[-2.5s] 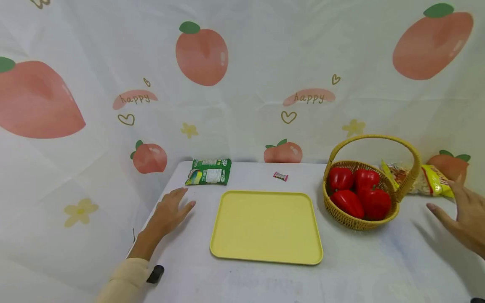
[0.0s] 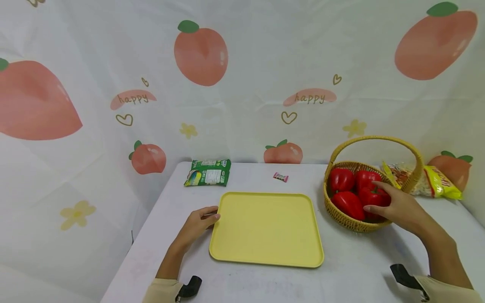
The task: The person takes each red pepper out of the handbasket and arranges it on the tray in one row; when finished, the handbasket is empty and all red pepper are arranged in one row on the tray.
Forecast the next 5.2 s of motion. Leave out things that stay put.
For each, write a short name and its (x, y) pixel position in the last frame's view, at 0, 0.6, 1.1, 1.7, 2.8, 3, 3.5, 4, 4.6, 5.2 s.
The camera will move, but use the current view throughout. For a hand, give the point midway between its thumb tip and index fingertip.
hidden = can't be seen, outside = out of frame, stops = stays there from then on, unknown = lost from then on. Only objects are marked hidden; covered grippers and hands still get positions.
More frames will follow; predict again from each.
red bell pepper: (374, 200) (373, 199) (374, 199) (372, 193) (282, 199) (269, 201) (245, 199) (237, 198) stops
right hand: (370, 196) (375, 200) (375, 198) (373, 190) (281, 198) (266, 201) (243, 199) (233, 198) stops

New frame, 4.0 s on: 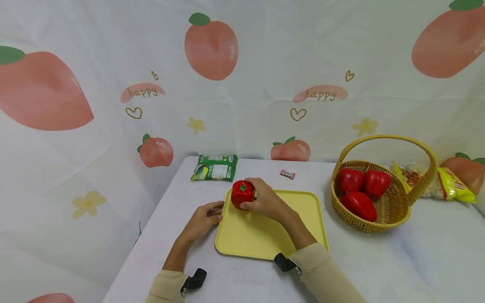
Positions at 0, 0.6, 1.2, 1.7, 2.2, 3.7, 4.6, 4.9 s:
right hand: (240, 194) (240, 195) (239, 196) (246, 195) (275, 201) (361, 195) (356, 201) (356, 202)

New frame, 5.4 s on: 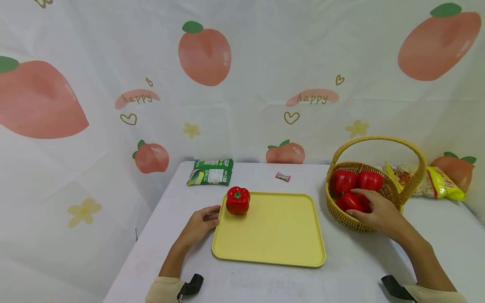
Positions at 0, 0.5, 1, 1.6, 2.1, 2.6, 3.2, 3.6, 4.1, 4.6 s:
red bell pepper: (352, 205) (357, 203) (359, 195) (344, 193) (310, 194) (287, 195) (281, 201) stops
right hand: (349, 203) (355, 198) (362, 193) (347, 193) (313, 195) (289, 195) (283, 200) stops

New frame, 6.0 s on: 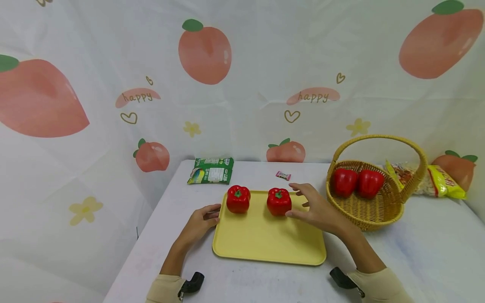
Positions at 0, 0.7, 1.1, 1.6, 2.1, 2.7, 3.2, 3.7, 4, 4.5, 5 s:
right hand: (286, 200) (333, 196) (350, 186) (355, 170) (354, 161) (359, 162) (364, 167) (368, 177) (366, 178) stops

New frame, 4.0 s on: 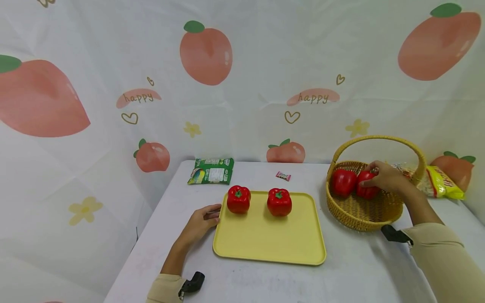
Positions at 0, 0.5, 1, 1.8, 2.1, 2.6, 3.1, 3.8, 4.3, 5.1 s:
red bell pepper: (368, 185) (368, 185) (368, 184) (338, 204) (314, 214) (276, 223) (246, 227) (236, 232) stops
right hand: (365, 179) (365, 179) (365, 180) (332, 204) (307, 214) (269, 224) (240, 230) (228, 234) (230, 237) (231, 239)

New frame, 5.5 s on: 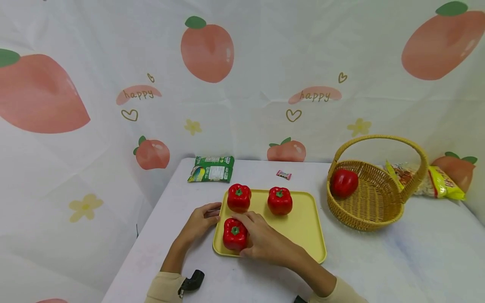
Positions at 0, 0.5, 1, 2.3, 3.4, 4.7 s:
right hand: (233, 238) (235, 235) (253, 218) (342, 175) (354, 165) (345, 177)

